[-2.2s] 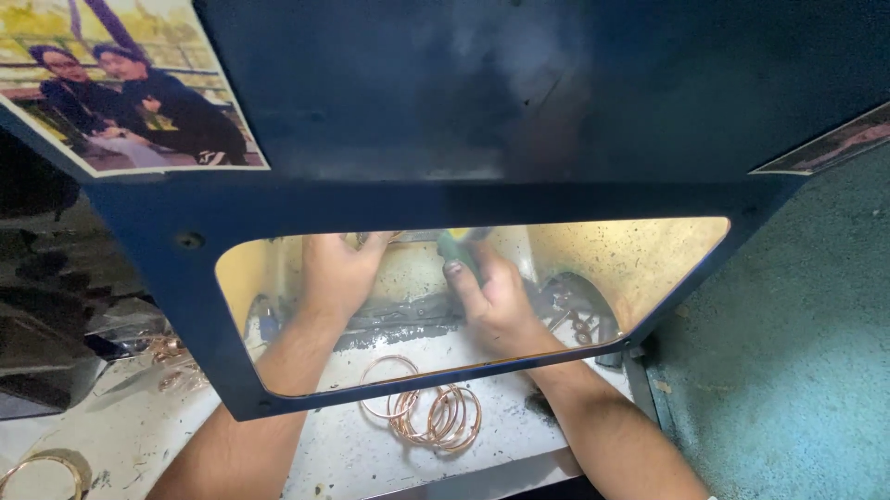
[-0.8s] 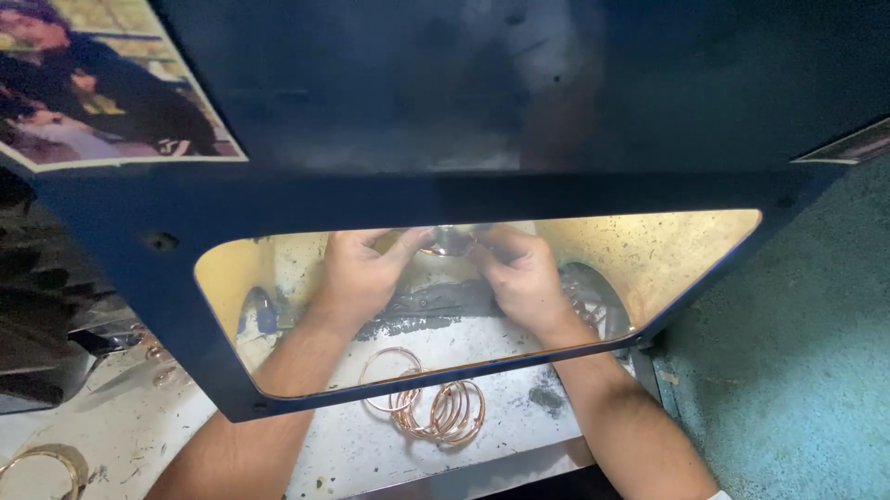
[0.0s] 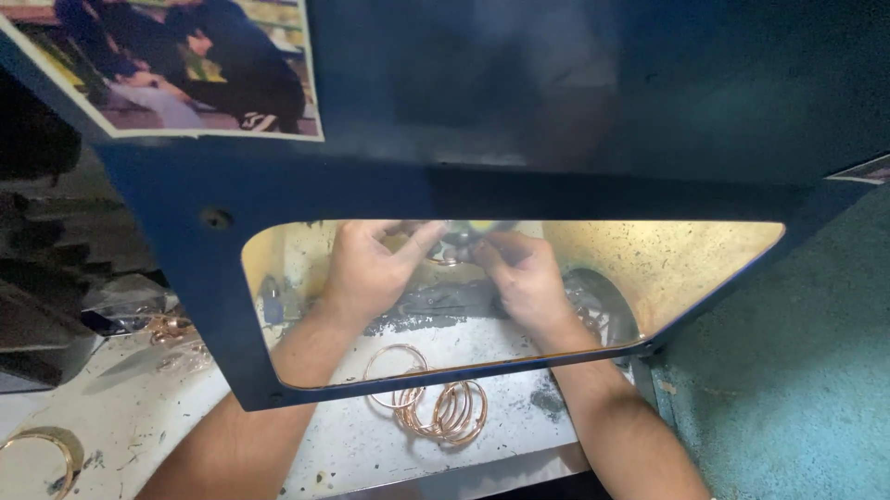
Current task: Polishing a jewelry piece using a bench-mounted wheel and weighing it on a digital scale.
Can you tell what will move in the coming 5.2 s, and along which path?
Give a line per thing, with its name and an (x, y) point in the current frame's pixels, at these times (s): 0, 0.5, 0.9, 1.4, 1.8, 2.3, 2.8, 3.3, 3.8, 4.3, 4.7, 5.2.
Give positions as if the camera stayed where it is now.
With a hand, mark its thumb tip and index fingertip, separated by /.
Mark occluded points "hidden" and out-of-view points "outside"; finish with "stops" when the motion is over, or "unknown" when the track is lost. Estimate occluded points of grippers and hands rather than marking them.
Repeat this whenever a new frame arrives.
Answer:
rose-gold bangle: (448, 247) (463, 248) (474, 237) (468, 244) (457, 239) (472, 246) (471, 236) (452, 243) (459, 242) (466, 238) (477, 240) (458, 236)
left hand: (443, 226)/(441, 228) (454, 257)/(460, 238) (450, 243)/(455, 229) (452, 231)/(457, 217) (443, 225)/(446, 216) (457, 250)/(466, 232) (445, 242)/(453, 227) (438, 233)/(448, 220) (439, 236)/(448, 223) (440, 237)/(451, 226) (448, 244)/(454, 229) (436, 235)/(444, 226)
right hand: (463, 241)/(457, 238) (479, 250)/(475, 241) (494, 243)/(489, 223) (485, 238)/(476, 231) (473, 237)/(469, 236) (498, 246)/(494, 244) (490, 238)/(478, 228) (482, 236)/(471, 239) (480, 235)/(472, 243) (492, 236)/(484, 243) (505, 242)/(498, 239) (478, 239)/(469, 241)

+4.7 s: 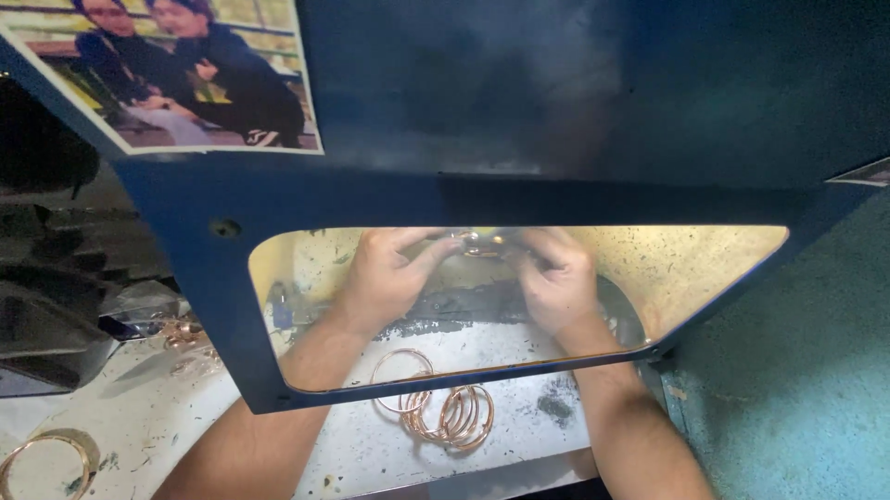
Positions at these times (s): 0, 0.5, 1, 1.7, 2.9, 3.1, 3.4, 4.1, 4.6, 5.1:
rose-gold bangle: (481, 246) (463, 241) (451, 250) (459, 251) (461, 247) (469, 251) (481, 246) (465, 244) (479, 251) (472, 240)
left hand: (452, 250)/(459, 234) (441, 241)/(448, 232) (435, 211)/(442, 210) (445, 224)/(451, 229) (446, 242)/(453, 233) (464, 260)/(465, 241) (464, 248)/(466, 229) (448, 237)/(456, 222) (467, 256)/(471, 240) (460, 237)/(461, 224)
right hand: (510, 247)/(503, 244) (483, 244)/(474, 247) (478, 236)/(464, 247) (479, 244)/(467, 249) (471, 242)/(460, 244) (492, 250)/(488, 255) (498, 244)/(488, 240) (486, 239)/(470, 235) (501, 252)/(494, 242) (483, 237)/(473, 242)

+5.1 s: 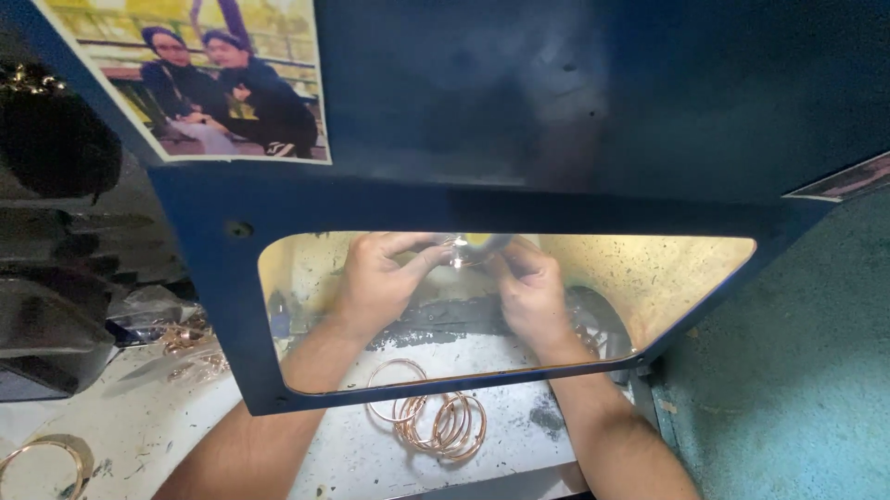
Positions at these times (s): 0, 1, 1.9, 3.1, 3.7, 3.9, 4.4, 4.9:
rose-gold bangle: (466, 251) (464, 260) (477, 265) (452, 265) (464, 272) (464, 271) (465, 263) (464, 251)
left hand: (454, 248)/(455, 235) (451, 257)/(448, 247) (459, 257)/(464, 240) (444, 238)/(449, 237) (449, 278)/(458, 260) (450, 279)/(457, 260) (451, 273)/(454, 249) (442, 252)/(449, 239)
right hand: (476, 249)/(466, 254) (484, 248)/(471, 256) (503, 246)/(491, 246) (470, 252)/(462, 259) (482, 279)/(477, 270) (478, 276)/(477, 267) (484, 265)/(482, 264) (481, 257)/(473, 258)

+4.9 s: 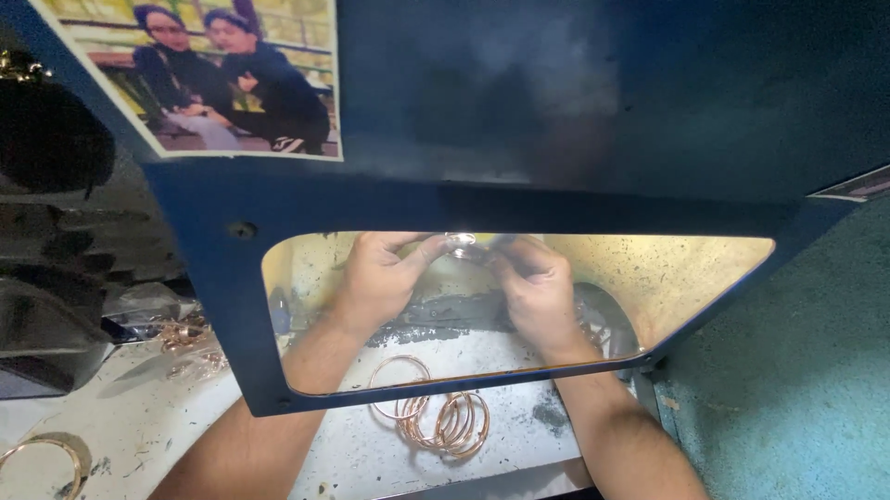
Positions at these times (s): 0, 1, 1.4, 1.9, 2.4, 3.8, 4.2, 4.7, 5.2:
rose-gold bangle: (469, 247) (459, 262) (458, 255) (443, 247) (433, 237) (471, 256) (479, 252) (472, 260) (458, 258)
left hand: (446, 247)/(454, 235) (456, 246)/(460, 237) (451, 246)/(452, 234) (450, 264)/(454, 245) (444, 249)/(443, 232) (464, 264)/(465, 244) (462, 249)/(467, 235) (459, 242)/(464, 230) (450, 237)/(452, 229)
right hand: (486, 253)/(478, 254) (478, 246)/(467, 257) (472, 251)/(461, 256) (468, 272)/(475, 253) (475, 277)/(480, 245) (491, 266)/(484, 251) (491, 255)/(489, 251) (479, 257)/(472, 252) (475, 249)/(465, 252)

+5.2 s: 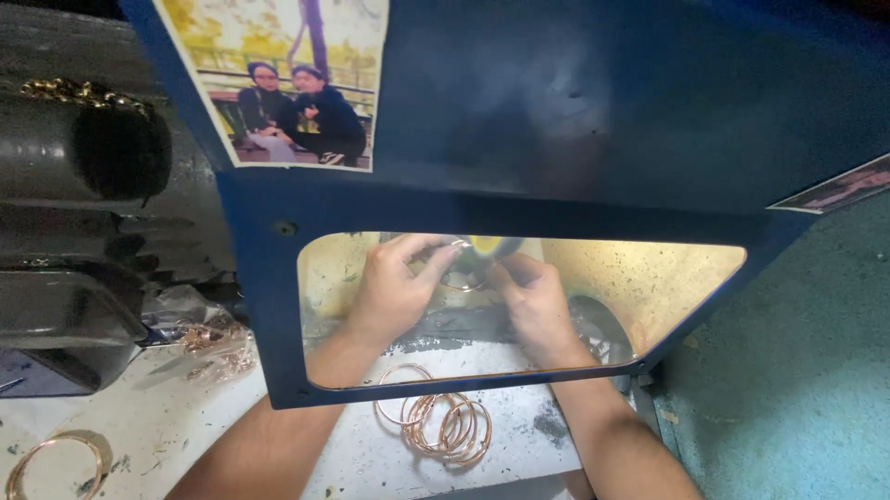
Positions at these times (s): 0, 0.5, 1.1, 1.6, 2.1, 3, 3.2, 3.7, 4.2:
rose-gold bangle: (464, 268) (481, 272) (475, 264) (466, 266) (483, 270) (487, 264) (479, 265) (462, 266) (465, 270)
left hand: (457, 247)/(459, 240) (469, 273)/(476, 260) (453, 255)/(464, 243) (454, 243)/(462, 238) (468, 266)/(482, 256) (460, 261)/(477, 248) (451, 256)/(468, 245) (445, 252)/(460, 243) (445, 251)/(456, 239)
right hand: (480, 260)/(470, 264) (491, 275)/(488, 265) (483, 259)/(475, 261) (483, 259)/(473, 258) (497, 269)/(490, 264) (516, 259)/(504, 261) (503, 264)/(495, 260) (479, 264)/(468, 259) (482, 255)/(470, 263)

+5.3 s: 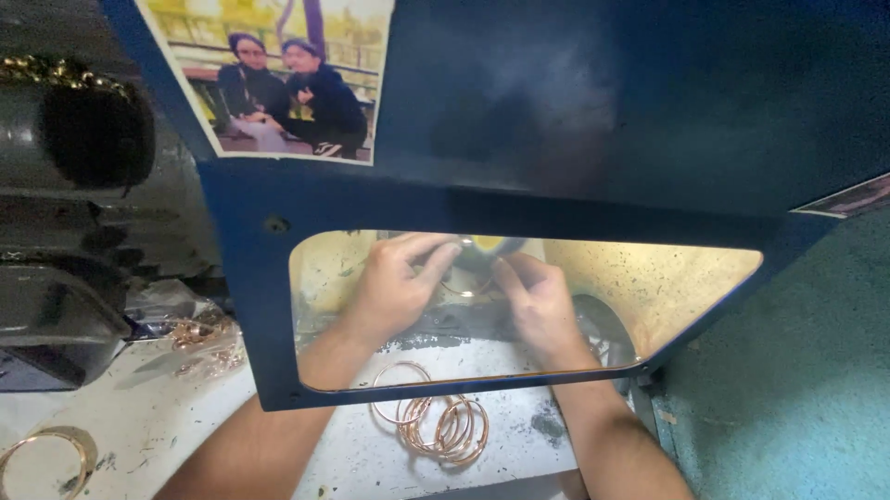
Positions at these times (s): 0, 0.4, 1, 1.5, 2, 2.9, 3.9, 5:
rose-gold bangle: (469, 269) (476, 272) (474, 272) (480, 270) (481, 276) (477, 274) (479, 287) (472, 264)
left hand: (454, 242)/(467, 237) (463, 248)/(476, 243) (465, 273)/(472, 259) (459, 278)/(463, 263) (459, 280)/(471, 268) (458, 278)/(471, 266) (466, 293)/(477, 282) (458, 253)/(467, 246)
right hand: (490, 263)/(476, 261) (496, 264)/(482, 261) (498, 283)/(489, 273) (490, 277)/(491, 266) (491, 281)/(491, 270) (492, 295)/(502, 266) (498, 278)/(493, 275) (486, 264)/(479, 261)

